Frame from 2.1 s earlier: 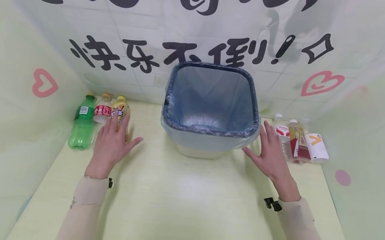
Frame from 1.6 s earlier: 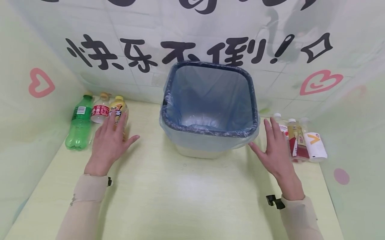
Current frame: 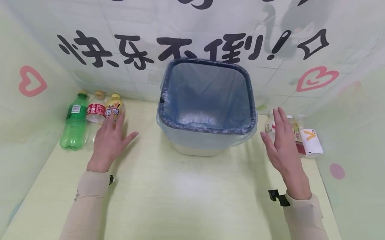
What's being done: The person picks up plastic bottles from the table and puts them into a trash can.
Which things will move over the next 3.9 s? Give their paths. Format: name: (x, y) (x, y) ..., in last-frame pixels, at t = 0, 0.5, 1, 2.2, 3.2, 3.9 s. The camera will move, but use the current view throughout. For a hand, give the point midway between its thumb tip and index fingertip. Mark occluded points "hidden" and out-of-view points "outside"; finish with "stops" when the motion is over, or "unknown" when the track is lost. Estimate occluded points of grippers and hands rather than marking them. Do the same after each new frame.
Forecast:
left hand: (125, 122) (125, 124) (123, 120) (123, 118) (123, 114) (121, 113)

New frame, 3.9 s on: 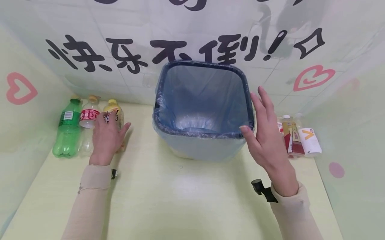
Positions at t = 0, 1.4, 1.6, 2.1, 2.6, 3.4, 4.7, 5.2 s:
yellow-label iced tea bottle: (112, 117) (112, 117) (112, 117) (116, 119) (115, 122) (111, 114) (113, 99) (118, 91)
left hand: (116, 117) (119, 118) (116, 119) (111, 120) (108, 122) (103, 103) (106, 82) (112, 74)
right hand: (241, 109) (233, 104) (232, 105) stops

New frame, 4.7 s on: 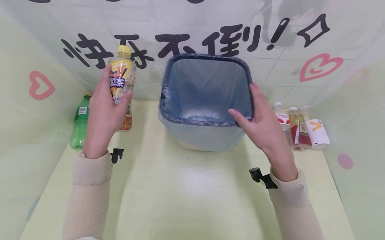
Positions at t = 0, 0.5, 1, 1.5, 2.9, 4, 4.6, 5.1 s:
yellow-label iced tea bottle: (122, 89) (125, 79) (132, 72) (138, 67) (166, 64) (186, 62) (200, 65) (207, 62)
left hand: (115, 77) (120, 69) (127, 61) (136, 58) (170, 57) (194, 57) (209, 63) (218, 60)

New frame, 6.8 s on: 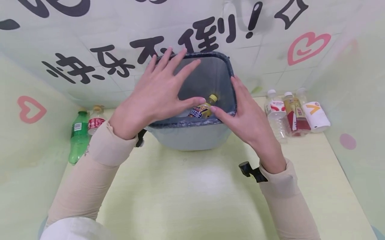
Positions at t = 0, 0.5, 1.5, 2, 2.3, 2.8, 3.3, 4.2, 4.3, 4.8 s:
left hand: (196, 80) (172, 79) (128, 90) (114, 98) (108, 103) (93, 109) (92, 115) (98, 126) stops

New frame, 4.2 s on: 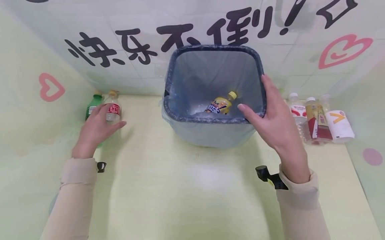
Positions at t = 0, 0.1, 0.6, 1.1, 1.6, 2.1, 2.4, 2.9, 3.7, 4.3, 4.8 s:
clear red-label cola bottle: (111, 115) (111, 115) (111, 115) (111, 115) (118, 116) (119, 117) (114, 118) (116, 108) (114, 87) (139, 68) (150, 63)
left hand: (115, 113) (114, 113) (113, 112) (115, 112) (116, 117) (116, 118) (110, 118) (110, 109) (109, 90) (129, 76) (137, 73)

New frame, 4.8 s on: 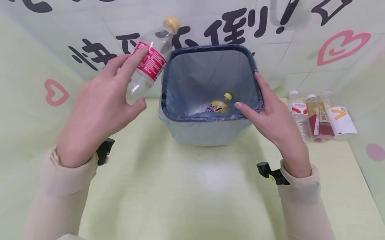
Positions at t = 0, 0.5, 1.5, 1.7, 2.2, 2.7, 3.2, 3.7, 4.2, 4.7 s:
clear red-label cola bottle: (148, 65) (171, 58) (213, 61) (211, 72) (208, 103) stops
left hand: (136, 76) (159, 67) (203, 68) (208, 67) (205, 56) (192, 57) (156, 65) (133, 70) (113, 83) (94, 104)

